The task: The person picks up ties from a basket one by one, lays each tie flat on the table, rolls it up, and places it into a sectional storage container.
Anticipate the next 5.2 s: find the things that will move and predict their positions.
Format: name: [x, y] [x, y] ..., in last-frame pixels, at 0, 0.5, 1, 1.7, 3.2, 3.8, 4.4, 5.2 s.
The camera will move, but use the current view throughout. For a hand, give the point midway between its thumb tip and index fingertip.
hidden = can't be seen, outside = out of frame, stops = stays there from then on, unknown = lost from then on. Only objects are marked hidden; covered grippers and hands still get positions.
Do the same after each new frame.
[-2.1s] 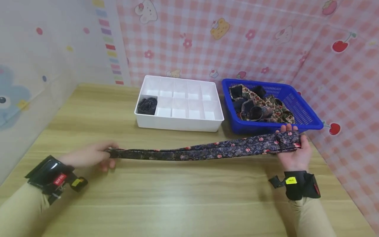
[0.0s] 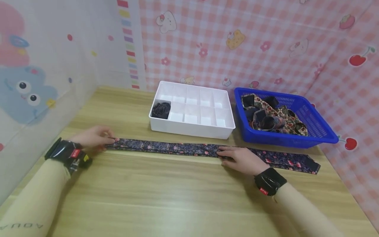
dark floral necktie: [207, 150] [215, 151] [226, 153] [228, 153] [233, 153] [237, 154] [233, 153] [239, 155]
left hand: [117, 141] [122, 135] [139, 129] [146, 142] [155, 134] [163, 146] [157, 146] [171, 149]
right hand: [217, 157] [187, 149] [148, 153] [152, 144] [158, 139] [175, 144] [167, 146] [183, 146]

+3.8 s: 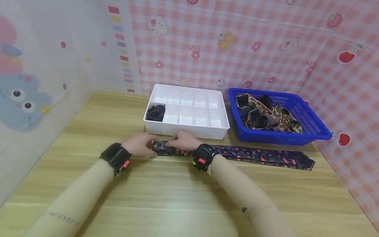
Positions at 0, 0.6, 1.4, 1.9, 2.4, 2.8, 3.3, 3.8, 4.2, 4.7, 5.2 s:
dark floral necktie: [232, 153] [229, 153] [234, 155] [234, 154] [231, 158] [243, 158] [243, 157] [220, 150] [220, 149] [202, 150] [196, 151]
left hand: [159, 148] [152, 148] [166, 151] [167, 155] [166, 147] [183, 151] [182, 158] [168, 156] [180, 142] [191, 151] [188, 153]
right hand: [170, 146] [163, 148] [178, 147] [180, 150] [171, 149] [189, 149] [198, 153] [179, 152] [184, 146] [205, 148] [201, 149]

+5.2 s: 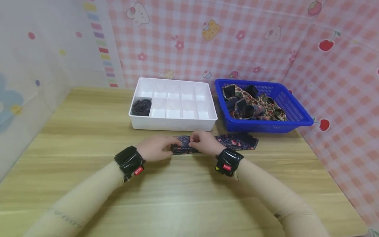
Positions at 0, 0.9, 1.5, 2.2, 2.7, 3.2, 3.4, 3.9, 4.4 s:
dark floral necktie: [185, 145] [183, 143] [194, 145] [170, 145] [189, 146] [195, 147] [194, 145] [192, 146] [185, 143]
left hand: [177, 148] [179, 139] [191, 145] [154, 136] [185, 134] [194, 140] [193, 139] [191, 142] [182, 142]
right hand: [190, 143] [186, 138] [198, 142] [177, 141] [192, 140] [201, 147] [200, 149] [199, 136] [190, 150]

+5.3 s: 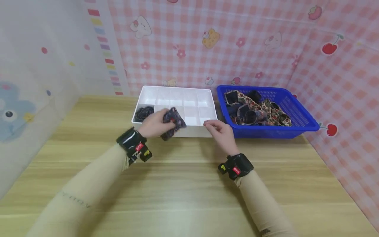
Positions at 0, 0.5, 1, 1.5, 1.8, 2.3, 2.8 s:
dark floral necktie: [172, 122] [159, 109] [165, 110] [162, 114] stops
blue and brown patterned necktie: [249, 116] [249, 116] [249, 116] [249, 116] [249, 116] [247, 115] [228, 85]
left hand: [174, 122] [158, 107] [162, 113] [163, 112] [135, 109] [129, 126] [129, 117]
right hand: [203, 125] [202, 129] [203, 130] [202, 131] [226, 120] [250, 119] [235, 85]

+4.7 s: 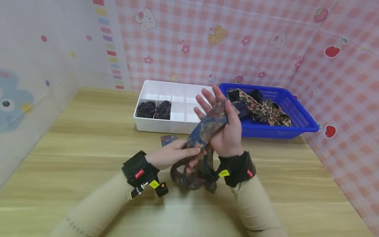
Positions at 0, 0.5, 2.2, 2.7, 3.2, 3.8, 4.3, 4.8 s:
blue and brown patterned necktie: [200, 137] [208, 142] [187, 168] [203, 146] [192, 157] [189, 156] [191, 153] [187, 154]
left hand: [200, 151] [176, 168] [95, 156] [93, 141] [89, 157] [96, 155] [112, 146] [105, 146]
right hand: [219, 94] [263, 87] [277, 152] [296, 145] [284, 149] [270, 152] [260, 143] [189, 152]

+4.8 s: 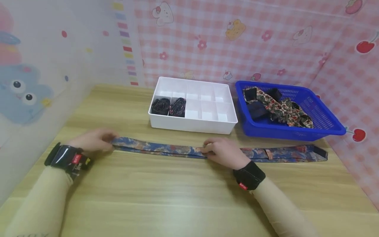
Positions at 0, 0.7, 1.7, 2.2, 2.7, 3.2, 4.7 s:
blue and brown patterned necktie: [201, 153] [217, 151] [227, 152] [228, 152] [229, 152] [238, 152] [243, 154]
left hand: [121, 142] [123, 138] [151, 137] [147, 144] [149, 139] [165, 146] [174, 151]
right hand: [203, 151] [168, 159] [157, 149] [158, 154] [157, 149] [176, 145] [186, 146]

